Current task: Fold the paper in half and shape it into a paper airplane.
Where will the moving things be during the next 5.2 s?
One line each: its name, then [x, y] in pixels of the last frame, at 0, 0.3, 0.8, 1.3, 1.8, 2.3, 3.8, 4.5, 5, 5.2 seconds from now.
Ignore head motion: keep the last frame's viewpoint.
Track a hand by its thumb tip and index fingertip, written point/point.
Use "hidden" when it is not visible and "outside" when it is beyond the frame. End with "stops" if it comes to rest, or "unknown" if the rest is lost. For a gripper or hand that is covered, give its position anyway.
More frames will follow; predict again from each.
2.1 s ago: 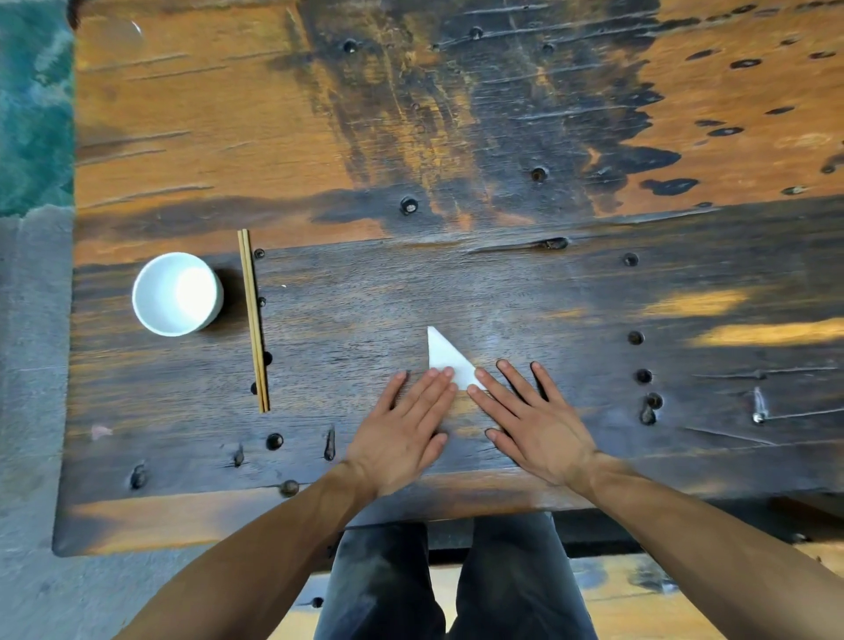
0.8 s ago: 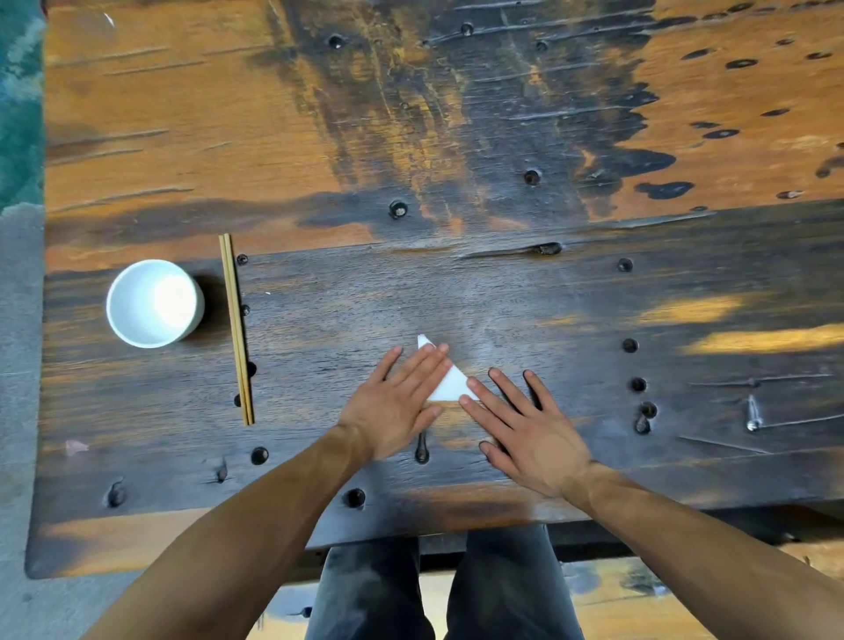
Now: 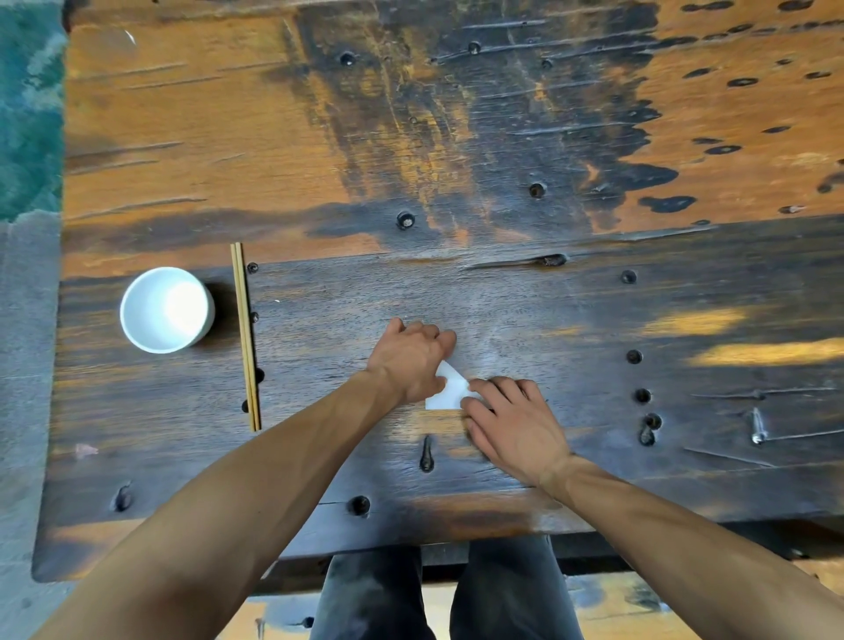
folded white paper napkin: [450, 389] [450, 391] [441, 365] [448, 372] [452, 369] [455, 369] [454, 368] [454, 373] stops
left hand: [443, 374]/[444, 349] [442, 375]/[442, 359] [427, 350]/[438, 344] [437, 378]/[439, 365] [450, 383]/[449, 374] [454, 383]/[453, 373] [429, 348]/[433, 341] [434, 359]/[434, 352] [446, 383]/[441, 379] [448, 389]/[445, 379]
right hand: [474, 419]/[476, 406] [478, 418]/[475, 403] [464, 395]/[460, 376] [475, 395]/[460, 362] [492, 410]/[470, 380] [473, 378]/[465, 377] [470, 360]/[460, 348] [475, 377]/[467, 374] [481, 375]/[473, 367] [481, 395]/[473, 382]

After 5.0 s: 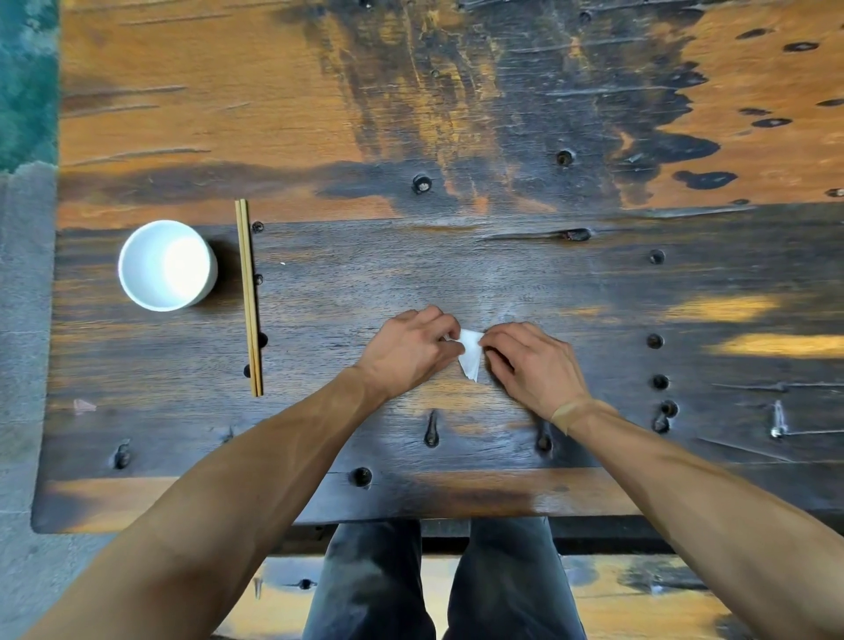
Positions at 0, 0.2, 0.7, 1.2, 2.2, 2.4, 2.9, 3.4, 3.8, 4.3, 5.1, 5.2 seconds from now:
left hand: [456, 358]/[451, 354] [458, 364]/[455, 354] [451, 397]/[471, 353] [451, 406]/[458, 352] [452, 384]/[456, 328] [452, 384]/[456, 328] [453, 383]/[457, 329] [453, 386]/[457, 331] [457, 376]/[457, 320] stops
right hand: [493, 352]/[484, 343] [491, 372]/[484, 359] [507, 392]/[488, 365] [475, 397]/[480, 341] [471, 411]/[471, 355] [492, 430]/[486, 377] [483, 397]/[487, 344] [473, 393]/[474, 338] [471, 394]/[471, 338] [471, 392]/[471, 337] [494, 398]/[485, 354] [488, 404]/[478, 355]

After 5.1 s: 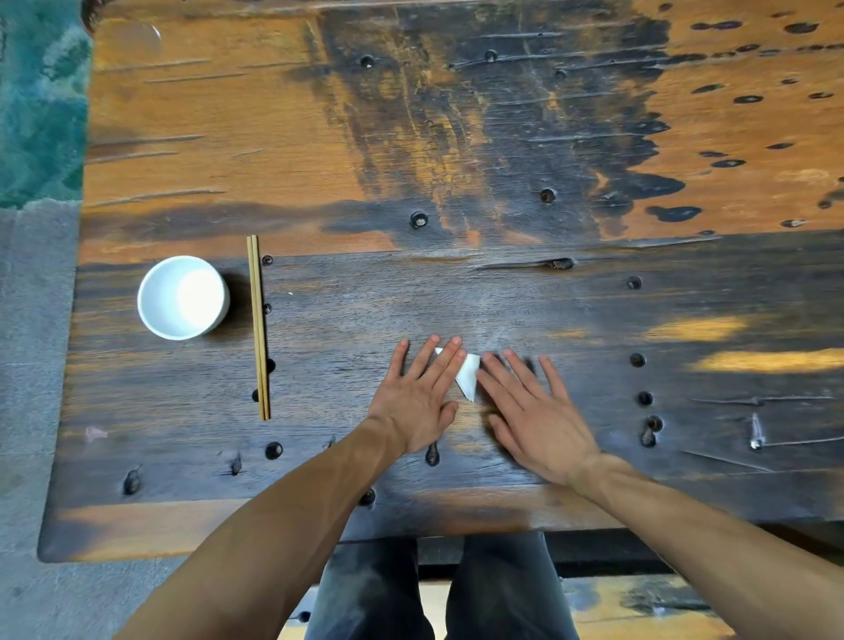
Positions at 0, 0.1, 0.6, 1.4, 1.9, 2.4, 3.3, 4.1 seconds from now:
folded white paper napkin: [467, 372] [467, 373] [466, 372] [462, 370] [437, 355] [362, 341] [300, 309] [290, 303]
left hand: [457, 399]/[458, 346] [457, 399]/[458, 347] [457, 400]/[459, 346] [453, 361]/[451, 356] [430, 348]/[424, 342] [349, 341]/[340, 338] [301, 322]/[302, 325] [289, 321]/[295, 336]
right hand: [491, 416]/[481, 375] [486, 422]/[475, 376] [469, 375]/[475, 353] [460, 381]/[465, 362] [435, 354]/[444, 355] [366, 355]/[374, 349] [305, 314]/[311, 310] [299, 304]/[297, 285]

